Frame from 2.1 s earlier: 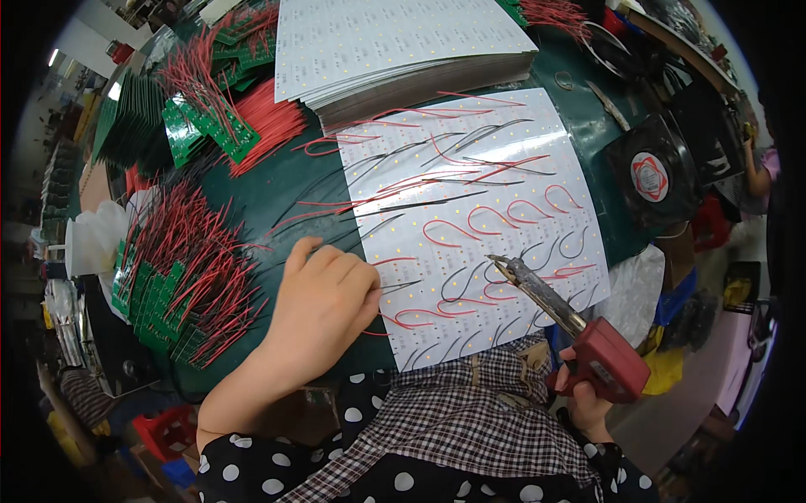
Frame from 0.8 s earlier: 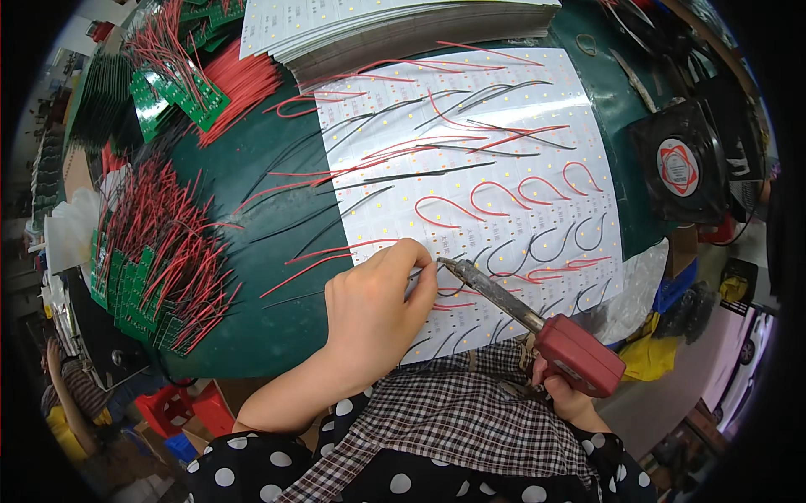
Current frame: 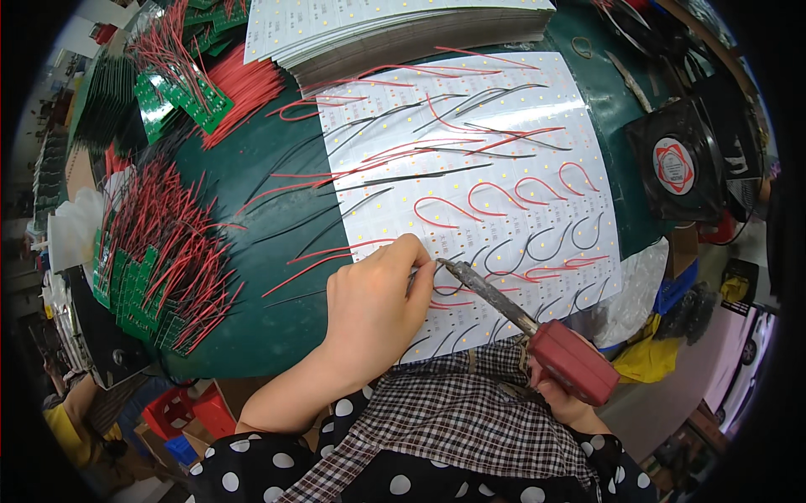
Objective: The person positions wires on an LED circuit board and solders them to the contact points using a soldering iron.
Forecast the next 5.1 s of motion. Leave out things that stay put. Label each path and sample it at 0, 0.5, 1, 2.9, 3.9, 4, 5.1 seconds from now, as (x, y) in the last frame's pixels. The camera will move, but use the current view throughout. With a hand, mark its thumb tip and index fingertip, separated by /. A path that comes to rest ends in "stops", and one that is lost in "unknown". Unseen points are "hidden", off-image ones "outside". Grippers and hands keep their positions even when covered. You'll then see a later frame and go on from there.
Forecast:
red soldering gun: (539, 334) (565, 328) (570, 322) (534, 322) (555, 322) (555, 322) (508, 313)
red wire: (341, 248) (341, 248) (351, 246) (407, 234) (387, 212) stops
red wire: (304, 269) (304, 269) (304, 269) hidden (326, 255) (324, 255) (370, 242)
left hand: (426, 269)/(416, 271) (411, 316)/(415, 297) (311, 254)/(302, 245) (407, 236)/(401, 228) (308, 259)/(300, 250) (305, 258)/(298, 250) (369, 247)/(362, 240)
right hand: (524, 385)/(539, 346) (549, 386)/(561, 324) (558, 390)/(564, 328) (514, 378)/(524, 335) (537, 390)/(546, 333) (536, 390)/(545, 333) (489, 382)/(494, 339)

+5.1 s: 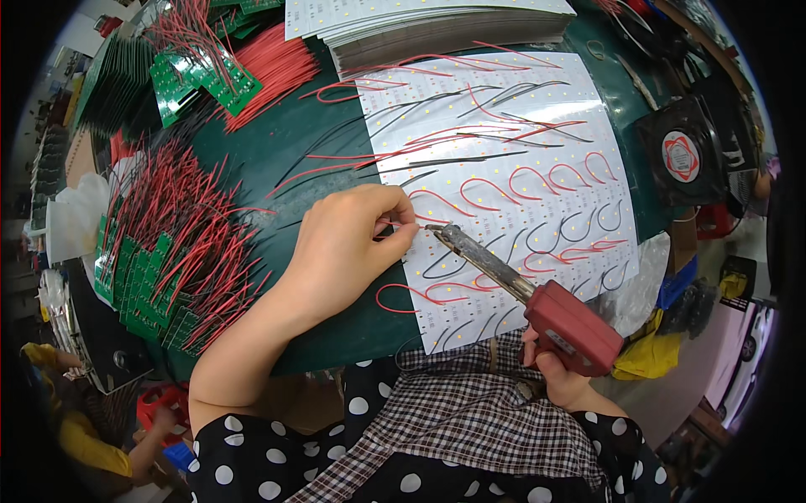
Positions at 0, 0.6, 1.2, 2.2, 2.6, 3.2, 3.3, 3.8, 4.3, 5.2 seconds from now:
red soldering gun: (539, 297) (541, 297) (556, 296) (770, 259) (726, 307) (553, 311) (547, 311) (539, 313) (536, 324) (605, 249)
red wire: (411, 225) (412, 224) (427, 217) (370, 220) stops
black wire: hidden hidden hidden (373, 268) (409, 280) (428, 267) (429, 267) stops
left hand: (406, 232)/(399, 225) (409, 232)/(396, 225) (412, 229)/(398, 220) (334, 283)/(322, 278) (385, 272)/(380, 263) (415, 269)/(410, 261) (414, 268)/(407, 262) (413, 268)/(406, 266) (413, 268)/(407, 264) (360, 219)/(354, 206)
right hand: (527, 365)/(525, 324) (530, 364)/(538, 310) (547, 364)/(546, 315) (754, 270)/(760, 246) (701, 376)/(722, 313) (551, 368)/(549, 324) (545, 367)/(543, 327) (543, 359)/(538, 332) (529, 375)/(547, 323) (608, 317)/(599, 262)

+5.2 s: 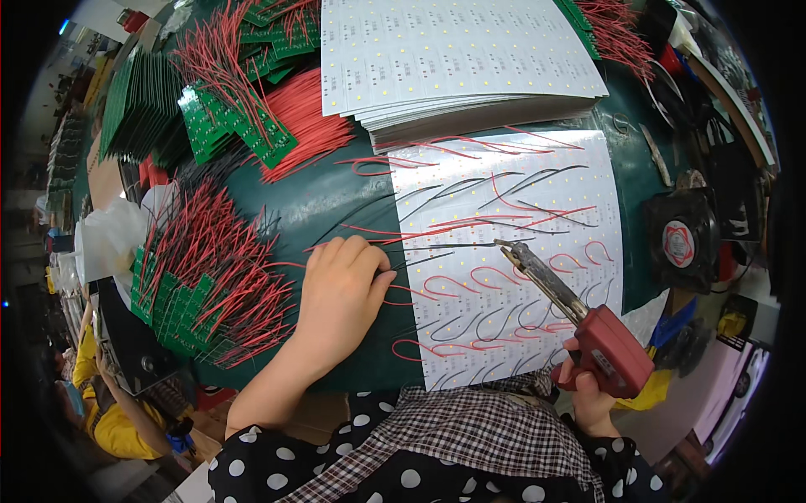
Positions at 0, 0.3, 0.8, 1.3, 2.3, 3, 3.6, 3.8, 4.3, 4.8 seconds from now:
red soldering gun: (588, 323) (589, 316) (572, 316) (540, 317) (532, 315) (537, 318) (574, 312) (581, 308) (589, 302) (563, 313)
black wire: (405, 265) (387, 263) (429, 256) (431, 261) (431, 261) (431, 260) (419, 262) (419, 262) hidden hidden
black wire: hidden hidden hidden hidden hidden hidden (405, 255) (404, 257) (482, 261) (452, 260)
left hand: (385, 276)/(381, 267) (337, 272)/(331, 267) (416, 261)/(420, 249) (414, 266)/(415, 259) (412, 266)/(412, 261) (416, 267)/(411, 264) (392, 286)/(387, 276) (384, 286)/(383, 279) (464, 273)/(462, 264) (452, 262)/(448, 258)
right hand: (577, 382)/(582, 331) (580, 374)/(587, 323) (563, 376)/(567, 322) (537, 375)/(537, 336) (526, 370)/(533, 332) (529, 379)/(539, 330) (569, 374)/(572, 321) (578, 370)/(578, 321) (587, 363)/(588, 314) (565, 370)/(562, 328)

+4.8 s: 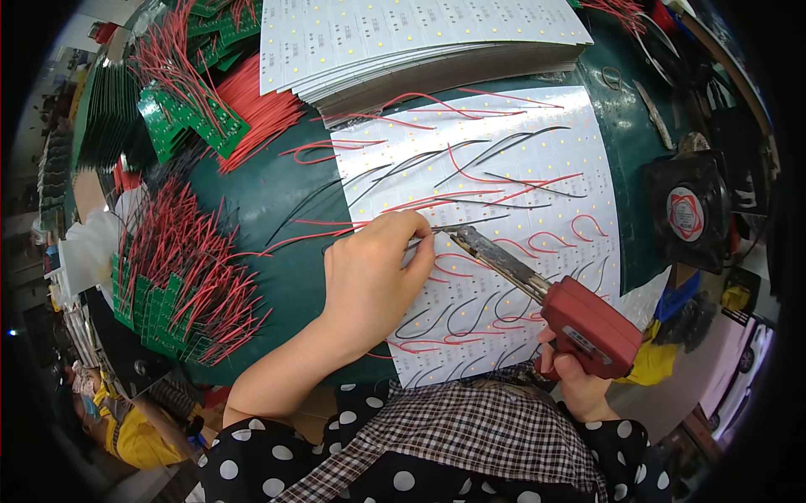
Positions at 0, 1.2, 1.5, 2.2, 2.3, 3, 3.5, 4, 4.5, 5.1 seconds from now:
red soldering gun: (554, 296) (568, 298) (593, 290) (612, 287) (614, 288) (619, 285) (577, 290) (567, 292) (605, 291) (644, 284)
black wire: hidden (442, 228) (413, 235) (421, 229) (419, 229) (484, 221) stops
left hand: (422, 242)/(417, 238) (417, 246)/(412, 240) (381, 242)/(375, 238) (384, 237)/(380, 232) (379, 236)/(374, 233) (468, 235)/(468, 223) (467, 231)/(457, 230) (465, 230)/(458, 230) (463, 243)/(458, 239) (449, 209)/(445, 203)
right hand: (556, 364)/(554, 312) (563, 368)/(571, 306) (587, 360)/(594, 302) (606, 354)/(616, 297) (606, 354)/(617, 297) (610, 351)/(620, 298) (573, 354)/(578, 309) (561, 353)/(572, 315) (591, 358)/(601, 307) (635, 343)/(646, 295)

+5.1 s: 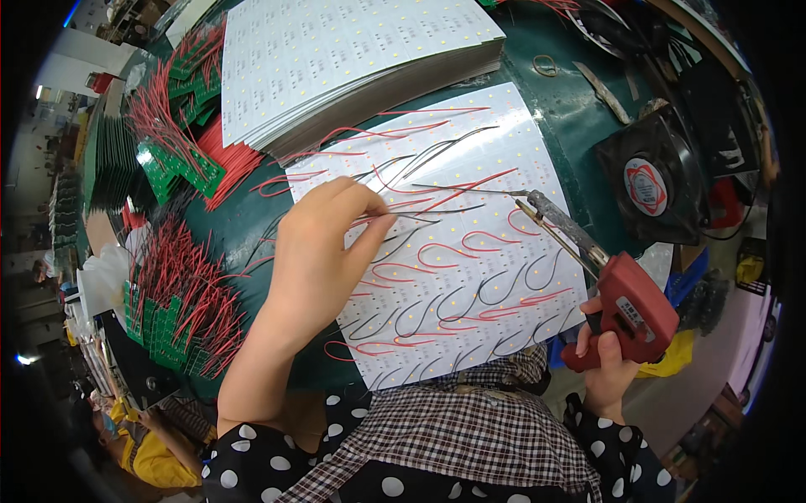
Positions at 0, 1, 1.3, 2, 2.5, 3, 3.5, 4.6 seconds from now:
red soldering gun: (609, 270) (561, 278) (554, 282) (598, 278) (616, 273) (607, 264) (589, 266) (585, 267)
black wire: (422, 213) (459, 211) (460, 211) (459, 215) (459, 215) hidden hidden hidden
black wire: (460, 190) (460, 190) (460, 190) (460, 190) (465, 188) (494, 194) (504, 193) (505, 194)
left hand: (382, 223)/(375, 218) (448, 226)/(441, 224) (449, 225)/(440, 223) (434, 222)/(438, 213) (413, 201)/(412, 187) (481, 214)/(478, 207) (488, 209)/(485, 202) (486, 209)/(485, 204)
right hand: (603, 335)/(617, 282) (560, 337)/(564, 303) (550, 343)/(562, 307) (593, 340)/(600, 290) (609, 336)/(619, 285) (606, 325)/(611, 279) (591, 324)/(591, 289) (583, 324)/(591, 288)

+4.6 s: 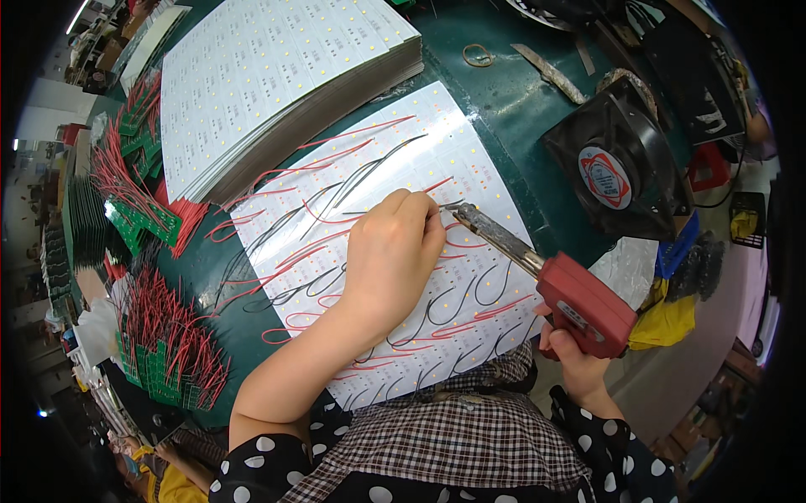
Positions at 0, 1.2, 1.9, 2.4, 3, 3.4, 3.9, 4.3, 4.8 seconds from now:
red soldering gun: (548, 270) hidden (674, 285) (644, 280) (624, 275) (617, 275) (609, 272) (593, 269) (574, 275)
black wire: (446, 205) (427, 202) (429, 213) (447, 208) (457, 236) (476, 201) (469, 202) (470, 213) (473, 212)
left hand: (429, 222)/(427, 218) (377, 217)/(374, 208) (390, 237)/(394, 216) (426, 230)/(437, 215) (435, 298)/(444, 279) (459, 227)/(462, 211) (479, 215)/(489, 168) (473, 218)/(467, 219) (473, 214)/(465, 215)

